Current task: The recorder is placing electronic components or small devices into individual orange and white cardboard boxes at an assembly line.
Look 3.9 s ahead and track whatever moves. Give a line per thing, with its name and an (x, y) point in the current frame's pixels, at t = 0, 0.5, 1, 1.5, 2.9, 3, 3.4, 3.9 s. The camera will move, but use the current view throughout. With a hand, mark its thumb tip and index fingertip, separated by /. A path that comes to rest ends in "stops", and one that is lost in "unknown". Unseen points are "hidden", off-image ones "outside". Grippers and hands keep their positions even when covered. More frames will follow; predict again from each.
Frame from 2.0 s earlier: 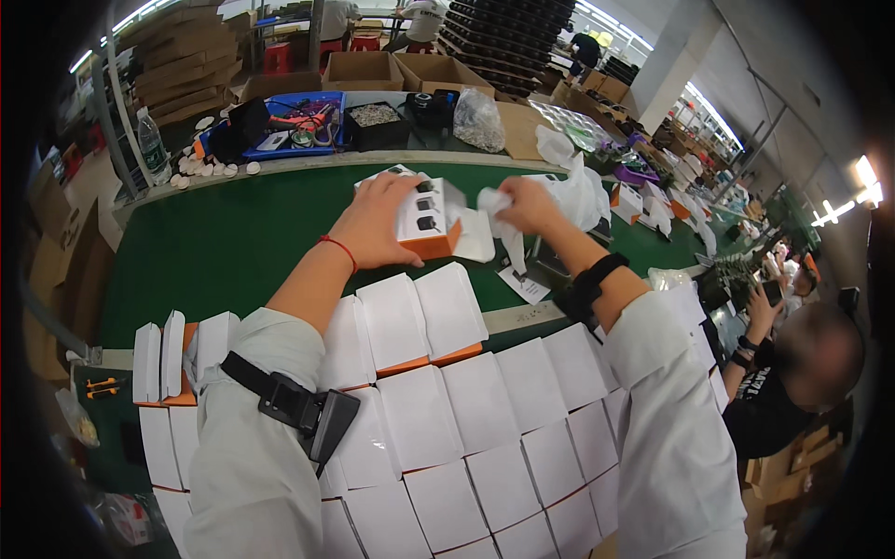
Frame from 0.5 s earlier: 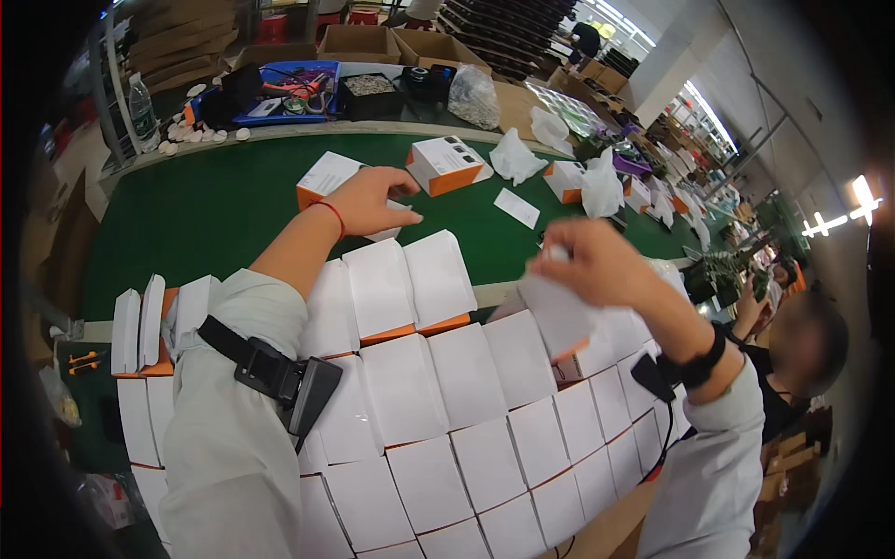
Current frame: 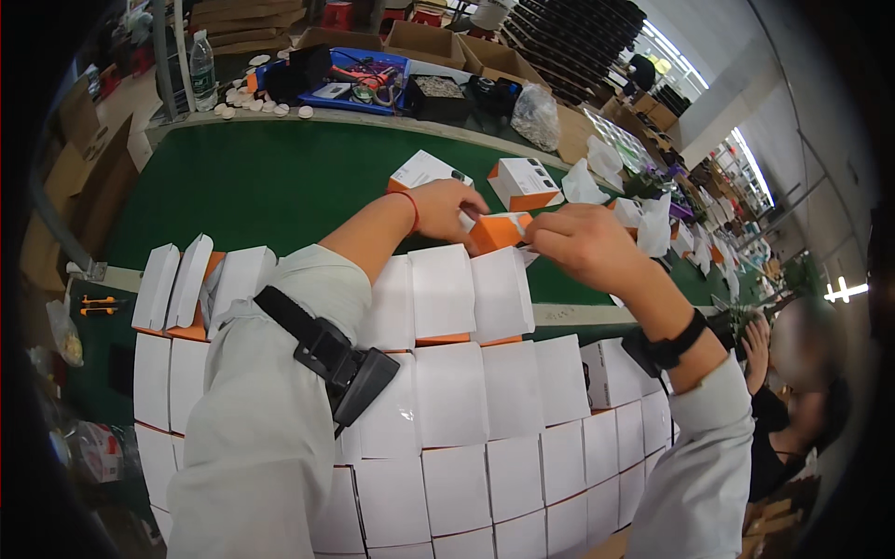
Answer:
orange and white box: (499, 232) (527, 180) (517, 204) (465, 212) (425, 191) (403, 188) (393, 161) (474, 183)
orange and white box: (613, 372) hidden hidden hidden hidden hidden (569, 353) (475, 204)
left hand: (476, 261)/(489, 223) (517, 231)/(530, 212) (492, 238)/(489, 178) (440, 239)/(458, 171) (396, 226)/(408, 144) (380, 194)/(393, 137) (422, 210)/(435, 182) (451, 233)/(479, 189)
right hand: (553, 252)/(549, 247) (598, 170)/(589, 165) (540, 196)/(531, 201) (469, 219)/(467, 219) (501, 207)/(514, 196) (526, 199)/(548, 190) (552, 370)/(581, 308) (492, 239)/(467, 182)

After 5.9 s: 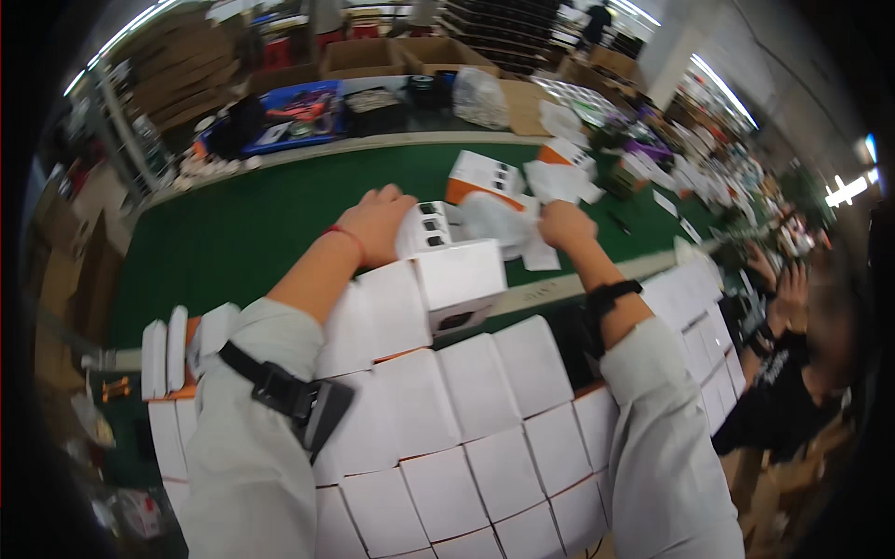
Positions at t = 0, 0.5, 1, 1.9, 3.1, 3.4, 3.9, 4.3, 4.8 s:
orange and white box: (427, 228) (422, 215) (418, 203) (474, 203) (429, 150) stops
orange and white box: (461, 284) (461, 284) (461, 284) (461, 284) (418, 188) (430, 188) (408, 226) (432, 205) (435, 194)
white foam bag: (499, 224) hidden hidden (554, 164) stops
white foam bag: hidden hidden hidden hidden hidden hidden (484, 220) (471, 145) (476, 187)
left hand: (406, 258)/(414, 203) (448, 224)/(451, 195) (432, 235)/(432, 159) (423, 234)/(452, 156) (404, 229)/(403, 152) (418, 236)/(415, 154) (386, 257)/(391, 195) (404, 244)/(416, 168) (402, 234)/(417, 161)
right hand: (545, 222)/(551, 221) (390, 218)/(394, 180) (492, 208)/(495, 177) (473, 205)/(483, 203) (455, 219)/(448, 180) (434, 208)/(442, 179) (502, 214)/(509, 195) (480, 178)/(491, 156) (511, 186)/(515, 182)

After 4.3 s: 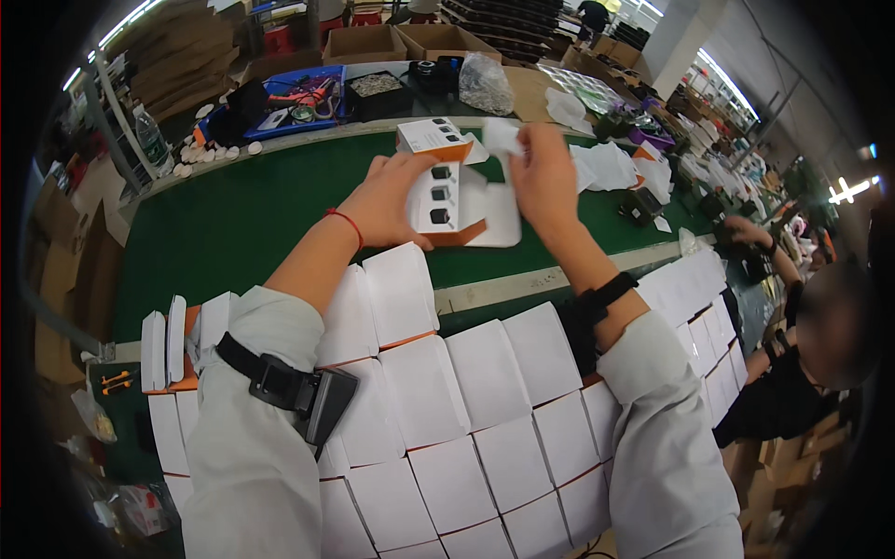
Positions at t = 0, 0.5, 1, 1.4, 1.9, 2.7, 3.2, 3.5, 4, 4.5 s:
orange and white box: (443, 203) (447, 192) (450, 198) (482, 162) stops
orange and white box: (541, 352) (541, 352) (541, 352) (541, 352) (445, 176) (446, 198) (424, 228) (415, 224) (442, 198) (391, 188)
white foam bag: (502, 141) (628, 189) stops
white foam bag: hidden hidden hidden hidden hidden hidden (496, 210) (484, 198) (493, 202) (539, 169)
left hand: (418, 243)/(430, 164) (415, 233)/(432, 157) (430, 239)/(445, 154) (389, 205)/(386, 148) (442, 251)/(451, 170) (426, 240)/(437, 162) (385, 253)/(402, 188) (389, 258)/(402, 181) (419, 241)/(441, 156) (378, 210)/(373, 147)
right hand: (497, 175)/(508, 153) (526, 184)/(529, 179) (475, 190)/(490, 194) (495, 281)/(524, 239) (535, 189)/(525, 185) (462, 218)/(466, 221) (505, 218)/(519, 199) (497, 188)/(495, 178) (474, 187)/(468, 178) (524, 169)/(558, 147)

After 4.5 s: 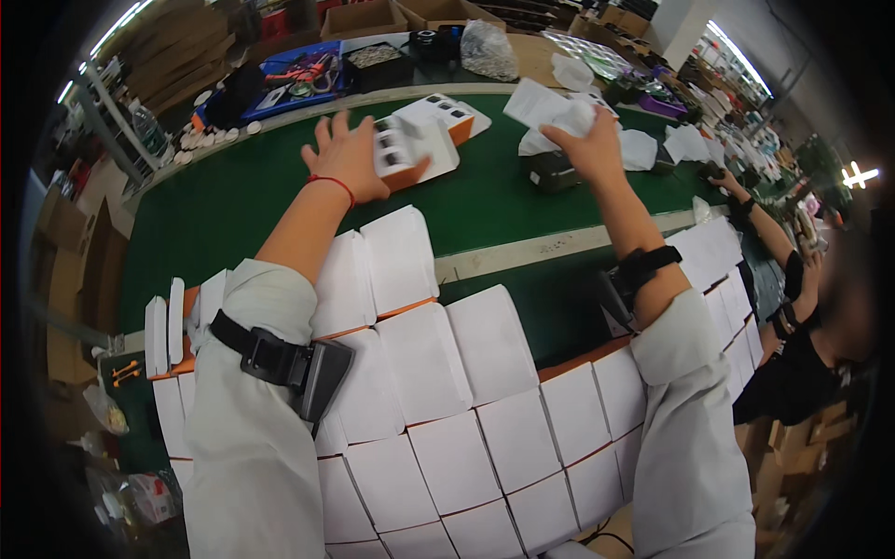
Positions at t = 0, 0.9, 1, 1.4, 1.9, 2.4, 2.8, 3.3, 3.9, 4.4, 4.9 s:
orange and white box: (399, 151) (346, 140) stops
orange and white box: (399, 260) (419, 149) (426, 148) (439, 183) (451, 200) (409, 201) (429, 174) (386, 179) (537, 126) stops
orange and white box: (492, 344) (492, 344) (492, 344) (492, 344) (492, 344) (492, 344) (492, 344) (492, 344) (467, 280) (414, 195) (422, 190)
white foam bag: (557, 129) (577, 145) stops
white foam bag: hidden hidden hidden hidden hidden (510, 187) (477, 155) (506, 154) (596, 167) stops
left hand: (386, 177)/(379, 111) (389, 153)/(432, 140) (417, 158)/(444, 138) (434, 230)/(415, 152) (443, 237)/(433, 153) (397, 242)/(397, 167) (409, 230)/(418, 149) (375, 203)/(371, 139) (416, 218)/(435, 200) (411, 186)/(433, 160) (413, 228)/(409, 144)
right hand: (540, 130)/(575, 108) (534, 91)/(535, 72) (547, 91)/(543, 73) (454, 186)/(466, 182) (480, 201)/(486, 208) (521, 178)/(532, 152) (481, 168)/(499, 142) (508, 153)/(539, 109) (475, 306)/(447, 224) (474, 187)/(464, 149) (450, 191)/(450, 179)

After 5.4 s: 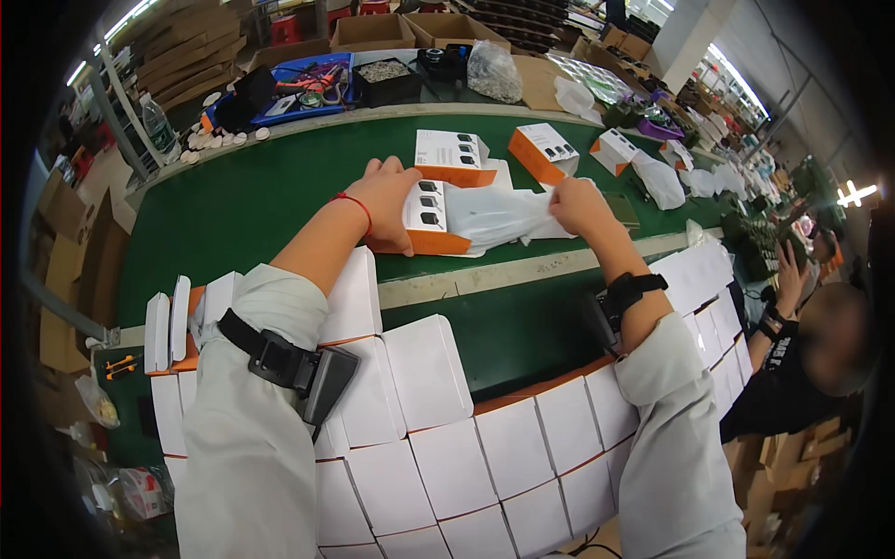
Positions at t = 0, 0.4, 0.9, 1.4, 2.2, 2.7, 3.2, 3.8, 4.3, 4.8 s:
orange and white box: (431, 218) (433, 212) (461, 189) (453, 159) (467, 179) (465, 184) (464, 181) (372, 179) (390, 176) (428, 156)
orange and white box: hidden hidden hidden hidden hidden hidden hidden (604, 309) (594, 299) (438, 210)
white foam bag: (503, 217) (529, 189) (510, 181) (521, 115) (611, 198) stops
left hand: (408, 255)/(416, 181) (407, 248)/(413, 174) (436, 228)/(456, 146) (422, 201)/(434, 121) (440, 218)/(455, 141) (445, 226)/(464, 145) (443, 225)/(460, 143) (389, 185)/(373, 148) (419, 217)/(422, 186) (447, 239)/(456, 165)
right hand: (542, 211)/(553, 211) (527, 217)/(535, 201) (488, 212)/(507, 181) (537, 161)/(536, 145) (507, 192)/(537, 155) (479, 213)/(504, 187) (485, 207)/(509, 190) (543, 191)/(570, 158) (598, 329)/(610, 272) (493, 233)/(494, 203)

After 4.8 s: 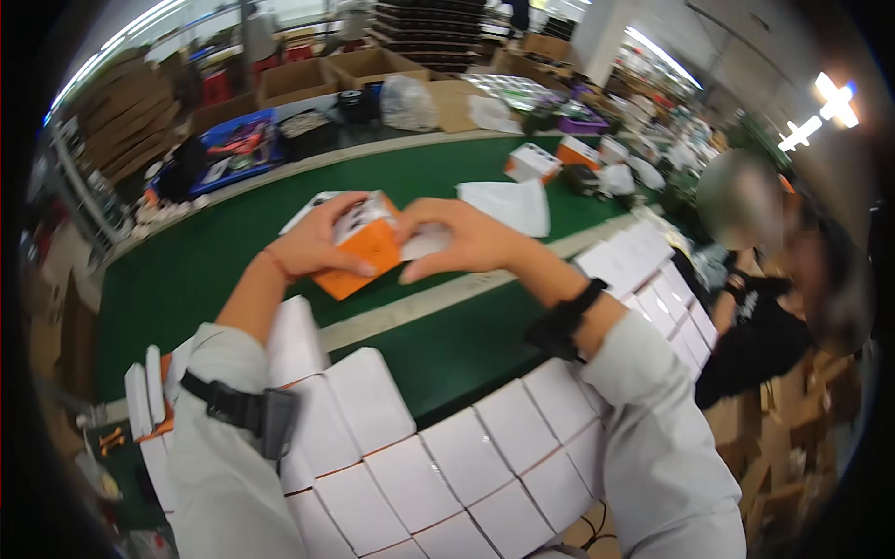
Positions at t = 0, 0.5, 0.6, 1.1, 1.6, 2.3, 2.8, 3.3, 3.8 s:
orange and white box: (357, 247) (358, 253) (352, 247) (356, 252) (360, 233) (279, 232) (300, 218) stops
orange and white box: (607, 268) (607, 268) (607, 268) (607, 268) (607, 268) (607, 268) (499, 265) (374, 228) (373, 251)
white foam bag: hidden (398, 225) (426, 227) (441, 216) (376, 202) (509, 182) stops
left hand: (369, 273)/(370, 201) (361, 291)/(350, 213) (349, 291)/(343, 212) (345, 295)/(348, 218) (353, 285)/(355, 205) (302, 229)/(297, 188) (372, 270)/(380, 216) (363, 252)/(357, 206) (358, 283)/(342, 207)
right hand: (408, 259)/(406, 231) (439, 225)/(443, 230) (458, 218)/(468, 215) (447, 219)/(449, 207) (403, 197)/(405, 177) (512, 235)/(546, 210) (521, 279)/(496, 233) (422, 236)/(427, 221) (469, 233)/(481, 220)

